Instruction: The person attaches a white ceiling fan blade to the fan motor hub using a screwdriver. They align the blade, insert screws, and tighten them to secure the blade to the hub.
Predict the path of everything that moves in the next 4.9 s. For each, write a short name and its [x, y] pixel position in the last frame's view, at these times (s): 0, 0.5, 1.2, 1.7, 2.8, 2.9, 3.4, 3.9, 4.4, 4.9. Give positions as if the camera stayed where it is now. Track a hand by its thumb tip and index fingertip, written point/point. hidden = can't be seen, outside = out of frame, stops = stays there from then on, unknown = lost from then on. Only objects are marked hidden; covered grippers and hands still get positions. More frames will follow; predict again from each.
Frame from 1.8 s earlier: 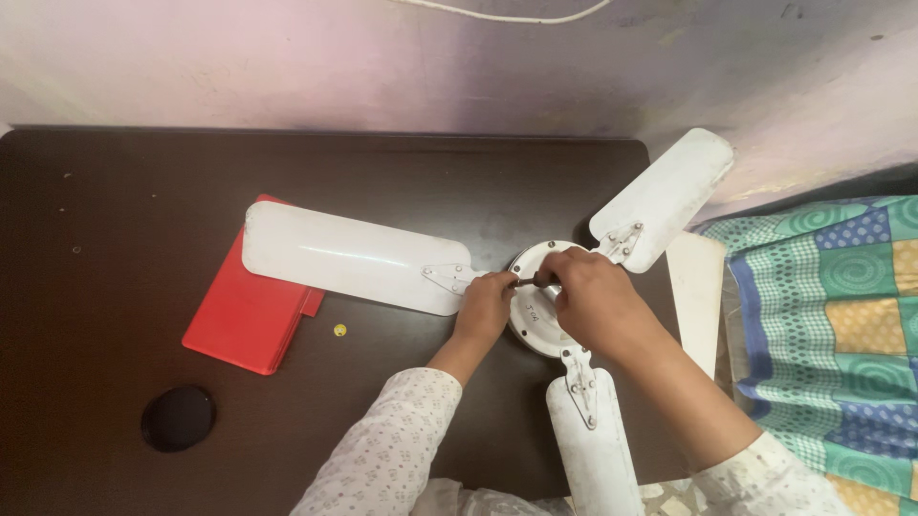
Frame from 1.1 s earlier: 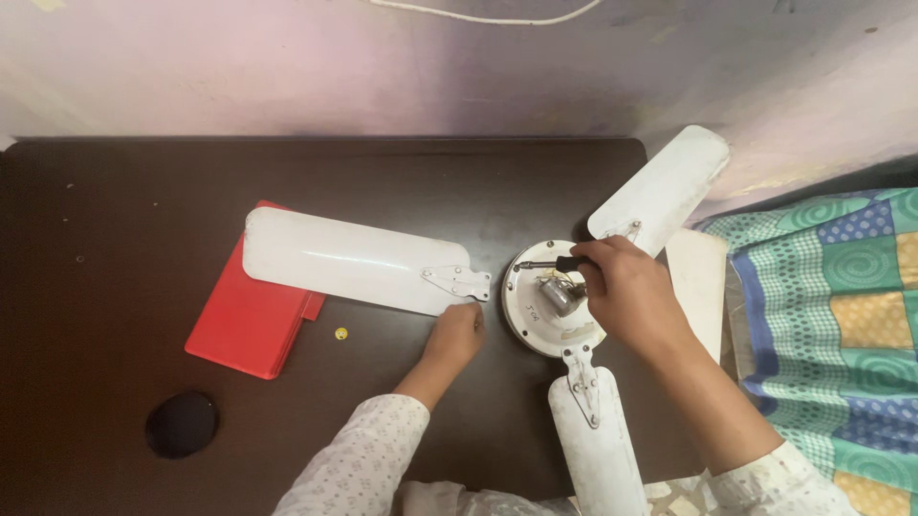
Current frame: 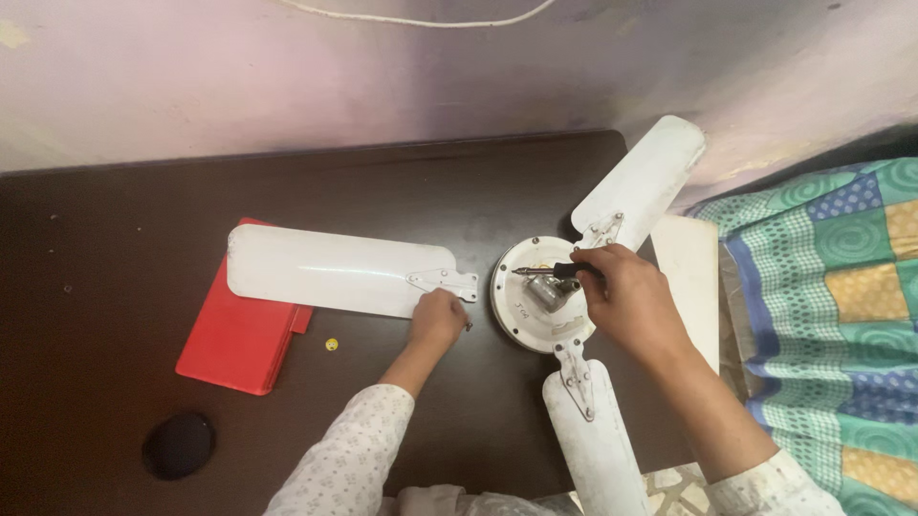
black-handled screwdriver: [556, 269] [555, 273] [532, 264] [529, 265] [514, 276] [508, 275] [515, 268] [513, 271] [513, 270] [518, 264]
small dark screw: [503, 267] [503, 267] [503, 267] [497, 271] [494, 276] stops
left hand: [462, 313]/[461, 317] [450, 310]/[441, 309] [511, 308]/[491, 260] stops
right hand: [583, 275]/[576, 257] [580, 276]/[574, 259] [549, 264]/[548, 253] [550, 272]/[539, 254] [545, 285]/[546, 283] [537, 281]/[538, 281] [511, 267]/[513, 239] [521, 258]/[541, 252] [518, 259]/[518, 232] [521, 264]/[515, 244]

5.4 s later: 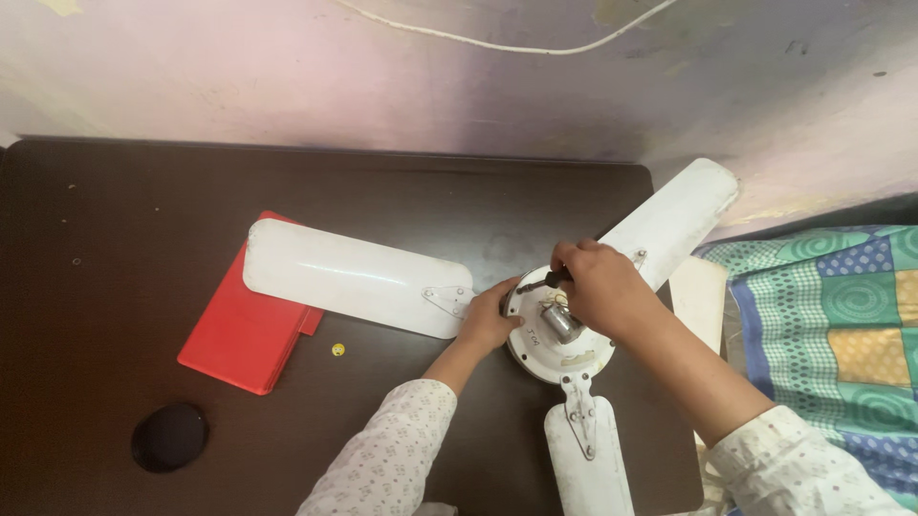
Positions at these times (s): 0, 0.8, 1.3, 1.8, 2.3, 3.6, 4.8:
black-handled screwdriver: [554, 278] [538, 275] [555, 263] [566, 258] [565, 251] [564, 257] [562, 265]
left hand: [522, 323]/[517, 278] [535, 287]/[542, 269] [548, 276]/[552, 258] [553, 273]/[547, 257] [556, 272]/[555, 250] [555, 279]/[558, 262] [558, 281]/[559, 258]
right hand: [558, 278]/[558, 264] [545, 261]/[554, 264] [549, 263]/[556, 258] [565, 258]/[572, 242] [565, 259]/[577, 245] [564, 260]/[565, 241] [578, 265]/[568, 248]

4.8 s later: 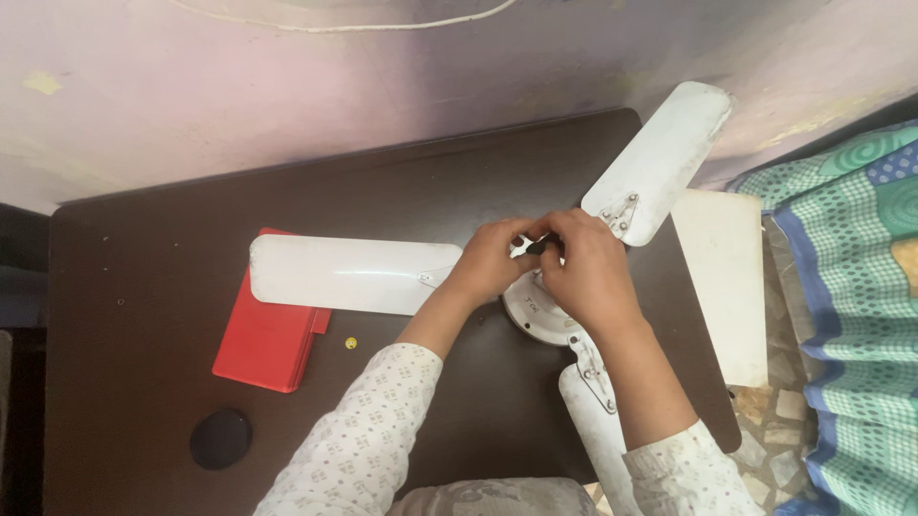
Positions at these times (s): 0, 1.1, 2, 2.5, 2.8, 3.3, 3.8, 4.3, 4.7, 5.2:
black-handled screwdriver: [538, 245] [543, 239] [534, 245] [567, 243] [599, 244] [606, 239] [582, 219] [443, 343] [427, 358] [440, 368]
small dark screw: hidden hidden hidden [507, 262] hidden hidden hidden hidden hidden [441, 324]
left hand: [542, 260]/[541, 235] [534, 261]/[534, 241] [538, 261]/[539, 236] [507, 271]/[517, 248] [496, 274]/[511, 268] [496, 264]/[494, 259] [459, 264]/[466, 261] [381, 275]/[381, 274] [398, 308]/[391, 304] [442, 322]/[439, 319]
right hand: [548, 245]/[535, 228] [534, 243]/[544, 223] [541, 253]/[534, 233] [578, 242]/[581, 229] [608, 249]/[611, 234] [610, 243]/[615, 229] [630, 232]/[617, 229] [454, 358]/[454, 343] [447, 371]/[446, 352] [445, 342]/[443, 311]

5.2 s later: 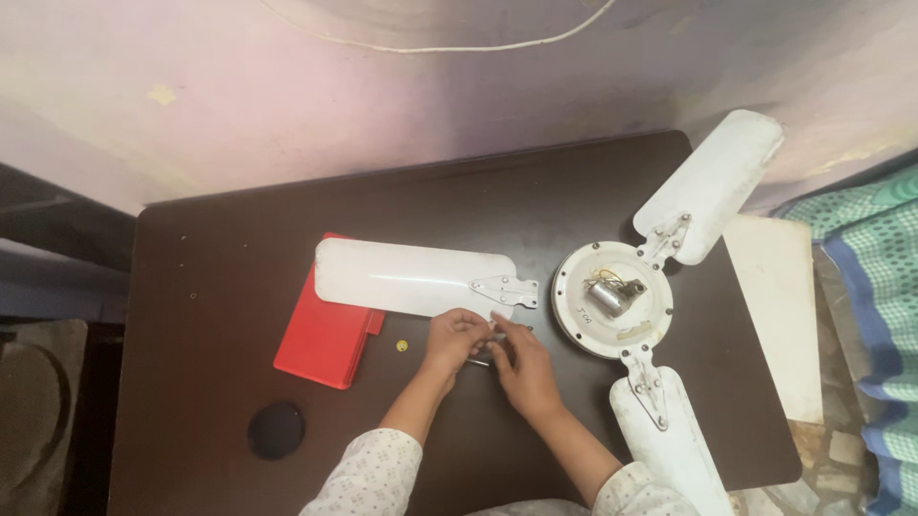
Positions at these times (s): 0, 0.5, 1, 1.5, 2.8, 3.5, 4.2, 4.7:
single white fan blade: [422, 281] [422, 281] [422, 283] [442, 259] stops
small dark screw: [489, 331] [514, 332] [516, 336] [572, 338] [571, 283] hidden hidden hidden
left hand: [490, 330]/[486, 326] [474, 323]/[473, 329] [444, 307]/[440, 302] [461, 287]/[456, 275] stops
right hand: [494, 348]/[492, 318] [516, 334]/[514, 328] [522, 345]/[515, 333] [574, 343]/[577, 338] [581, 283]/[576, 276] [570, 288]/[576, 280] stops

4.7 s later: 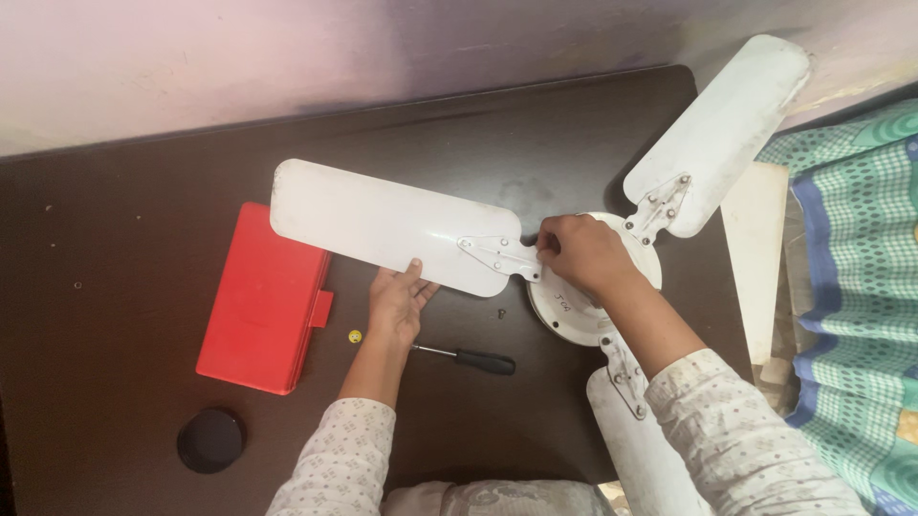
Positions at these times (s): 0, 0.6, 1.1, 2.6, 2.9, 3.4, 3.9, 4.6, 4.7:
single white fan blade: [400, 226] [403, 230] [404, 228] [401, 226] [397, 229] [387, 225] [388, 224] [382, 227] [381, 226]
red plastic case: [264, 300] [264, 300] [264, 300] [322, 253] [308, 260] stops
small dark screw: hidden [542, 249] [542, 249] hidden hidden hidden [528, 247] stops
left hand: [418, 259]/[414, 249] [419, 261]/[415, 250] [421, 260]/[416, 248] [421, 282]/[404, 281] [443, 277]/[447, 284] [437, 267]/[436, 254] [443, 269]/[444, 258] [436, 271]/[436, 260] [436, 271]/[436, 261]
right hand: [546, 256]/[547, 253] [554, 244]/[552, 233] [443, 318]/[438, 220] [435, 297]/[438, 204] [535, 220]/[517, 208] [536, 244]/[538, 242] [539, 246]/[542, 243] [530, 244]/[526, 241] [529, 246]/[526, 241]

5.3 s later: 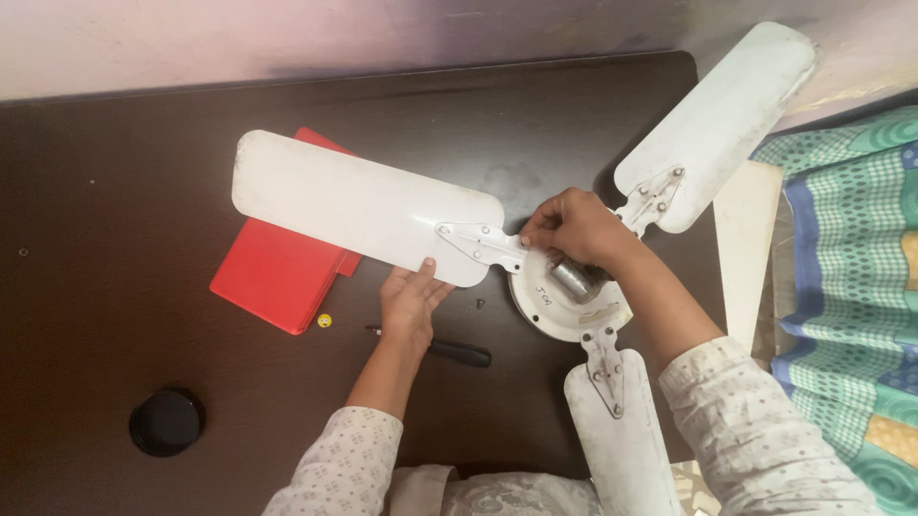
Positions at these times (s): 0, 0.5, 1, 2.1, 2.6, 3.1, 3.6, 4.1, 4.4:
small dark screw: [479, 302] [479, 302] [479, 302] hidden hidden [495, 315] [509, 301] [517, 297] [520, 294]
left hand: [431, 258]/[430, 246] [432, 257]/[433, 243] [434, 255]/[436, 245] [466, 317]/[466, 306] [473, 309]/[469, 299] [491, 310]/[495, 302] [504, 303]/[510, 294] [508, 301]/[517, 298] [515, 302]/[518, 295]
right hand: [528, 242]/[529, 239] [532, 240]/[527, 236] [528, 240]/[530, 235] [499, 325]/[482, 294] [491, 326]/[486, 316] [498, 322]/[502, 317] [512, 308]/[515, 304] [518, 300]/[524, 297] [522, 301]/[519, 296]

